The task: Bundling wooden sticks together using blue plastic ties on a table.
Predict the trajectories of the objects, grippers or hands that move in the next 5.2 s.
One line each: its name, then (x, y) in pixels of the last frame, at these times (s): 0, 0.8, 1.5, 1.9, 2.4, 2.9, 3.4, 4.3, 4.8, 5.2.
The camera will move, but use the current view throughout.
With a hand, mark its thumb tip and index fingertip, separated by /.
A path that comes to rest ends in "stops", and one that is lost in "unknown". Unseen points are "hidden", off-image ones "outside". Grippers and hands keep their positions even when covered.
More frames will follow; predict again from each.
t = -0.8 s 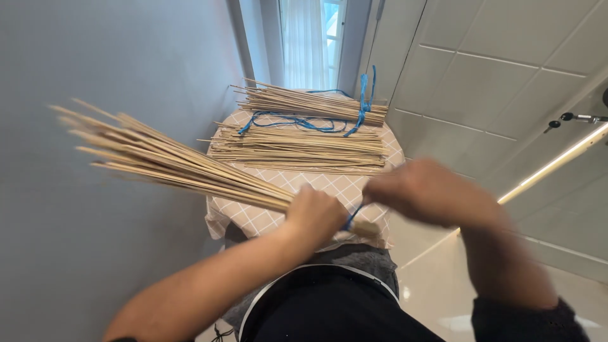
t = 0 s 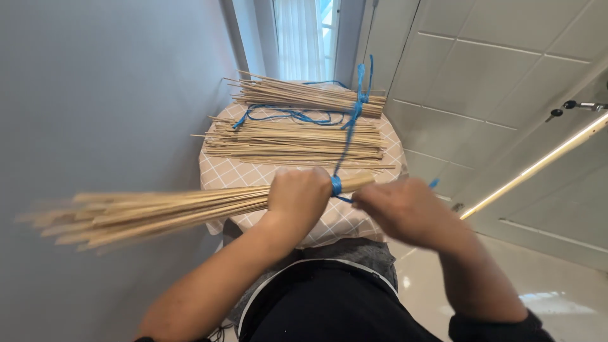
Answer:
bundle of wooden sticks: (204, 205) (267, 201) (277, 240) (274, 237) (278, 245) (281, 242) (283, 247) (283, 245) stops
blue plastic tie: (336, 186) (335, 159) (311, 173) (304, 169) (312, 164) (304, 167) (309, 173) (305, 172) stops
left hand: (316, 184)/(313, 185) (328, 174)/(319, 157) (315, 181)/(316, 163) (297, 163)/(301, 158) (308, 166)/(309, 161) (305, 160)/(305, 155) (306, 169)/(309, 159) (300, 164)/(300, 175) (298, 161)/(300, 177) (297, 160)/(302, 174)
right hand: (358, 206)/(359, 205) (344, 183)/(346, 185) (321, 170)/(316, 165) (308, 167)/(305, 160) (311, 165)/(311, 157) (309, 166)/(310, 153) (312, 158)/(310, 156) (312, 174)/(306, 162) (302, 176)/(305, 170) (304, 174)/(308, 173)

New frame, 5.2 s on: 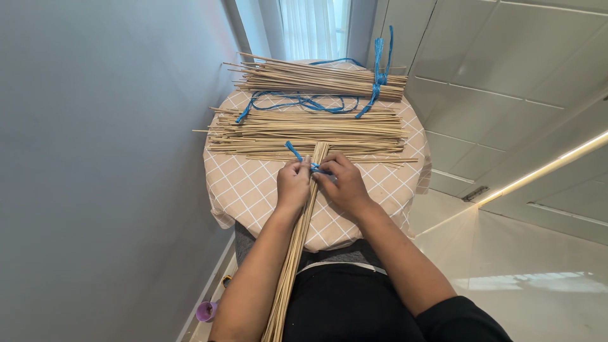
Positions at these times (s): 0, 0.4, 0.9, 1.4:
left hand: (308, 156)/(313, 171) (298, 148)/(303, 167) (295, 144)/(294, 163) (317, 210)/(307, 176)
right hand: (316, 173)/(320, 171) (327, 164)/(330, 172) (328, 163)/(332, 174) (344, 151)/(342, 159)

